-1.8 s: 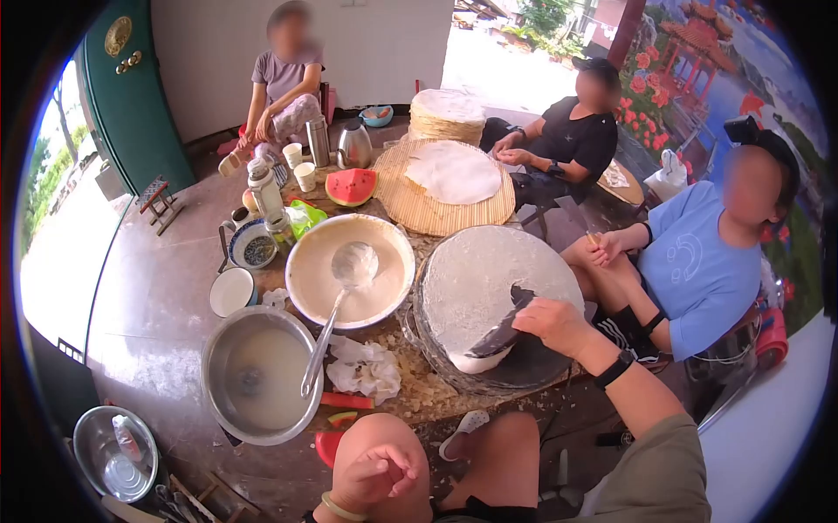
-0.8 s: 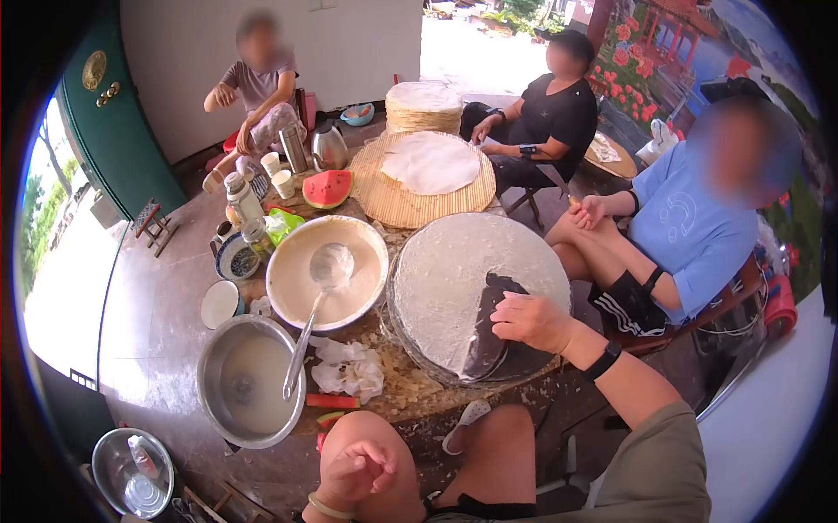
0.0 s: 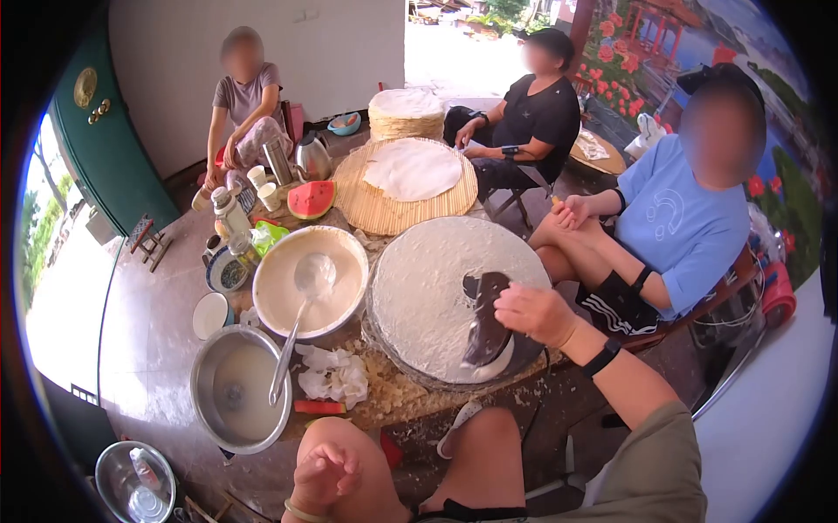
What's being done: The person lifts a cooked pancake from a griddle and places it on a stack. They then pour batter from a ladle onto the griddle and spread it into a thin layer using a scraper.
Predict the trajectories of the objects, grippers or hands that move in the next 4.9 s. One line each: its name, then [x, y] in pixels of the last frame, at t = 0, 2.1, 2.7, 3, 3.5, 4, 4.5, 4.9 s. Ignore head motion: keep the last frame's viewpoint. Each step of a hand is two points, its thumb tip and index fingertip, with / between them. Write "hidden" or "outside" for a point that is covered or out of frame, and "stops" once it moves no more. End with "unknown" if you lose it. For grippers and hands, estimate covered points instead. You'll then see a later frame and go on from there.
dark flat batter scraper: [488, 319] [548, 270] [533, 284] [534, 288] [507, 257] [463, 237] [500, 300] [471, 272]
left hand: [318, 462]/[335, 461] [318, 457]/[334, 452] [304, 469]/[322, 466] [299, 471]/[318, 469] [292, 471]/[310, 470] [294, 471]/[313, 469] [297, 472]/[318, 472] [290, 475]/[311, 475]
right hand: [514, 319]/[512, 316] [574, 282]/[574, 277] [532, 301]/[546, 292] [535, 284]/[544, 279] [509, 261]/[517, 256] [487, 244]/[482, 237] [533, 303]/[525, 294] [472, 294]/[481, 287]

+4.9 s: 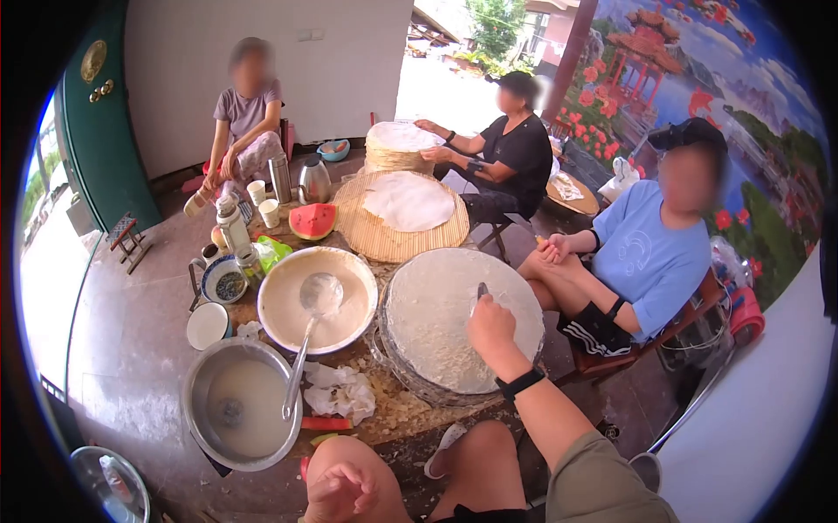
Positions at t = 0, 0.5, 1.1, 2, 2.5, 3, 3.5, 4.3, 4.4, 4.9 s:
dark flat batter scraper: [481, 295] [451, 299] [531, 316] [455, 324] [462, 327] [385, 260] [404, 341] [392, 314] [393, 315] [441, 300]
left hand: [333, 481]/[354, 479] [330, 481]/[351, 478] [337, 481]/[358, 479] [310, 481]/[330, 482] [300, 486]/[323, 490] [289, 485]/[313, 488] [300, 472]/[319, 465] [324, 493]/[348, 500] [324, 492]/[348, 499] [311, 487]/[336, 494]
right hand: [482, 314]/[488, 309] [480, 293]/[471, 292] [534, 333]/[541, 325] [488, 319]/[480, 314] [458, 322]/[471, 313] [395, 251]/[405, 242] [404, 318]/[411, 309] [392, 302]/[389, 288] [392, 301]/[390, 287] [465, 313]/[465, 302]

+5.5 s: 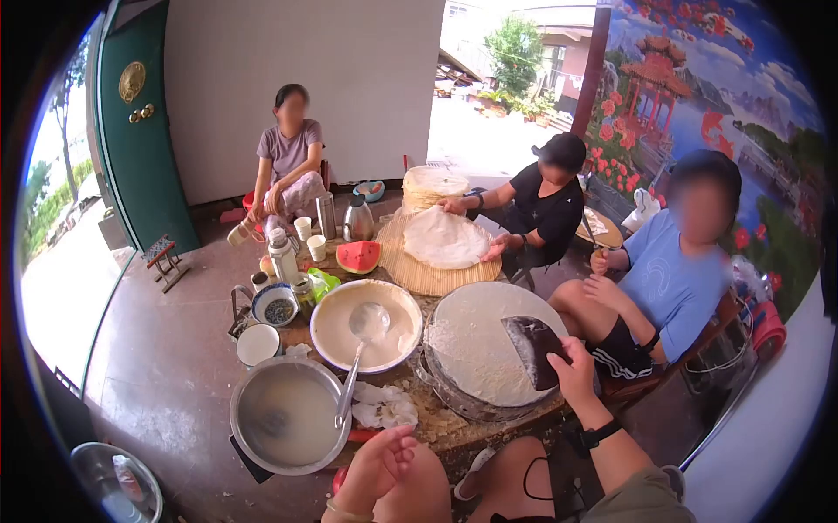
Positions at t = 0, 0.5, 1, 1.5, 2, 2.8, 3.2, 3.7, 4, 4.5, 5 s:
dark flat batter scraper: [534, 349] [589, 400] [574, 396] [569, 395] [658, 395] [584, 429] [535, 439] [499, 464] [495, 464] [486, 463] [487, 464]
left hand: [389, 442]/[406, 437] [373, 360]/[382, 366] [373, 362]/[374, 365] [379, 366]/[383, 371] [392, 418]/[402, 418] [441, 348]/[468, 344] [386, 346]/[384, 347] [394, 346]/[384, 340] [409, 348]/[400, 346] [403, 351]/[395, 349] [397, 353]/[388, 350]
right hand: [549, 356]/[553, 345] [602, 411]/[609, 400] [590, 403]/[595, 392] [582, 401]/[586, 391] [678, 397]/[674, 389] [596, 432]/[591, 421] [548, 436]/[538, 428] [511, 460]/[498, 454] [511, 462]/[499, 452] [500, 461]/[491, 455] [500, 464]/[490, 455]

